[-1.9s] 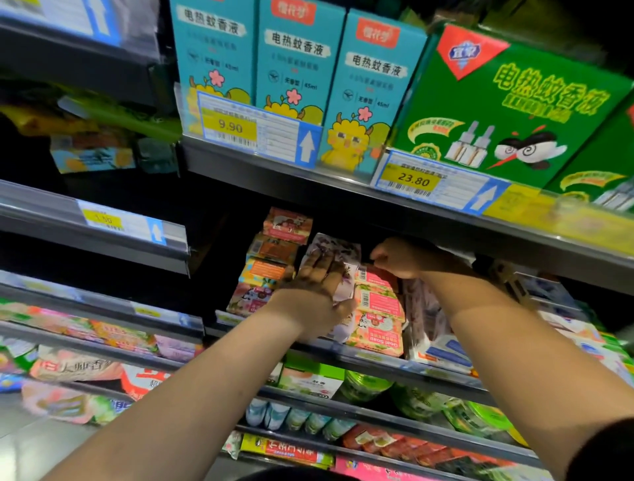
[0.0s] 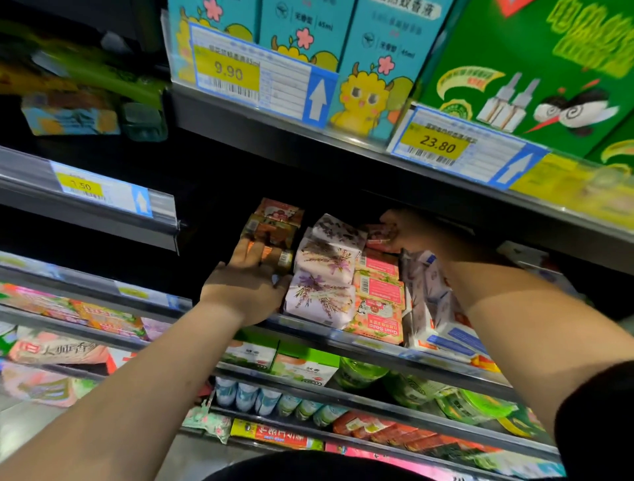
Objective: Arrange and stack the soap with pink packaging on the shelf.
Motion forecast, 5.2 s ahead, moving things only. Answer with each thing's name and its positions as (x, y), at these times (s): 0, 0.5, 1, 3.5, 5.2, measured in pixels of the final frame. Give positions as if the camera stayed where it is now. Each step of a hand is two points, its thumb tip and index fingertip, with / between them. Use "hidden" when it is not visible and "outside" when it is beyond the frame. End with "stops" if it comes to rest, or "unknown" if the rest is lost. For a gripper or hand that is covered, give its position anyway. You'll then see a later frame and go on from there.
orange and teal soap box: (269, 257) (269, 257) (269, 257) (269, 255) (343, 227)
right hand: (383, 251)/(381, 225) (384, 257)/(377, 234) (306, 218)/(311, 202) (270, 229)/(288, 232) unknown

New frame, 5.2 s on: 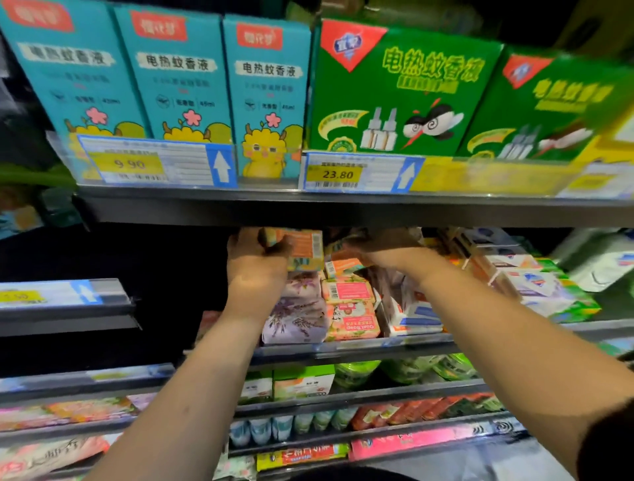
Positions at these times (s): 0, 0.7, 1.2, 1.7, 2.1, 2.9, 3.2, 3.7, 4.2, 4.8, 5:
pink goat soap box: (209, 325) (209, 325) (209, 325) (209, 325) (209, 325) (224, 326) (207, 301) (328, 283) (358, 305) (344, 309) (342, 310)
orange and teal soap box: (295, 249) (358, 283) (353, 288) (351, 289) (345, 281) (341, 280) (338, 280) (342, 278) stops
left hand: (289, 234)/(276, 232) (350, 270)/(332, 253) (343, 276)/(322, 239) (325, 269)/(306, 236) (266, 289)/(248, 275) (246, 333)/(231, 303) (206, 312)/(205, 305) (325, 262)/(325, 265) (316, 271)/(317, 252) (321, 282)/(316, 256) (320, 280)/(317, 257)

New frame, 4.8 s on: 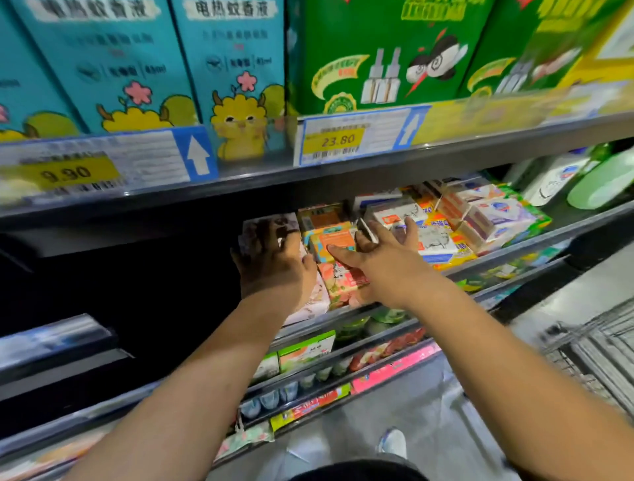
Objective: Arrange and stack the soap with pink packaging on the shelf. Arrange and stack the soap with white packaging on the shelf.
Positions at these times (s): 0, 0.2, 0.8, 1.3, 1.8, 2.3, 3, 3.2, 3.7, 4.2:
white and blue goat soap box: (434, 241) (434, 241) (434, 241) (457, 236) (528, 214) (540, 218) (573, 233) (572, 242) (524, 249) (473, 267)
left hand: (309, 255)/(297, 229) (307, 253)/(297, 230) (316, 256)/(301, 229) (406, 252)/(386, 223) (466, 252)/(464, 211) (491, 247)/(453, 233) (518, 270)/(481, 244) (502, 266)/(477, 241) (453, 295)/(438, 255) (424, 295)/(387, 264)
right hand: (347, 292)/(327, 242) (349, 292)/(327, 239) (351, 286)/(345, 248) (443, 263)/(435, 232) (469, 258)/(478, 217) (507, 238)/(485, 240) (533, 259)/(505, 238) (521, 250)/(504, 234) (496, 290)/(483, 241) (454, 299)/(455, 249)

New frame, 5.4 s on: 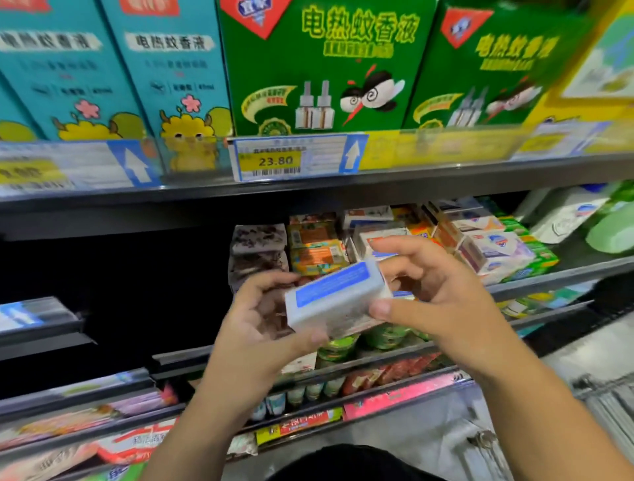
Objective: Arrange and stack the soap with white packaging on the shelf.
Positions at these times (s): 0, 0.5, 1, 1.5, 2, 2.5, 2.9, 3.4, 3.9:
white and blue goat soap box: (338, 300) (349, 346) (354, 314) (376, 320) (517, 360) outside outside outside (590, 443)
left hand: (329, 345)/(300, 283) (325, 315)/(336, 326) (323, 330)/(340, 293) (361, 348)/(372, 282) (422, 291)/(418, 278) (538, 342)/(536, 333) outside outside/(628, 373) (600, 402)/(606, 380)
right hand: (373, 306)/(372, 245) (365, 320)/(353, 334) (382, 289)/(360, 296) (380, 370)/(388, 296) (501, 389)/(523, 333) outside outside outside (588, 453)/(598, 449)

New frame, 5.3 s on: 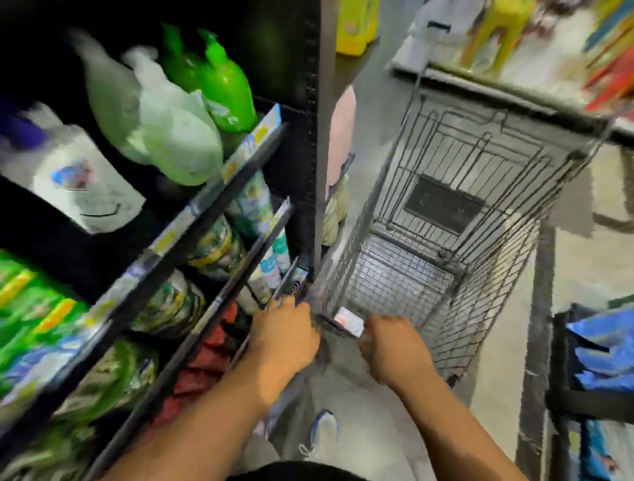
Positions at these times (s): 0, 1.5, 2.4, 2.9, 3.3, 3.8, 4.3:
left hand: (309, 330)/(301, 312) outside outside unknown
right hand: (368, 343)/(369, 333) outside unknown

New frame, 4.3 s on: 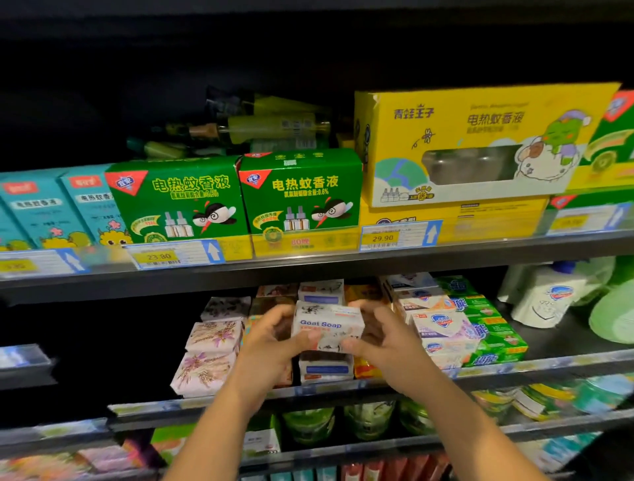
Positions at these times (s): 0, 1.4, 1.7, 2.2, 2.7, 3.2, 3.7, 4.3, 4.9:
white and blue goat soap box: (327, 326) (371, 416) (360, 391) (282, 367) (169, 365) (137, 371) (151, 385) stops
left hand: (320, 338)/(312, 317) (354, 392)/(365, 414) (352, 409)/(346, 376) (273, 391)/(265, 347) (150, 388)/(144, 357) (126, 400)/(110, 393) (133, 394)/(128, 367) (158, 373)/(165, 348) (291, 340)/(279, 311)
right hand: (344, 347)/(350, 310) (392, 382)/(389, 407) (385, 385)/(377, 354) (310, 375)/(301, 363) (162, 376)/(167, 340) (139, 375)/(143, 344) (163, 371)/(152, 361) (255, 348)/(248, 339) (322, 314)/(340, 322)

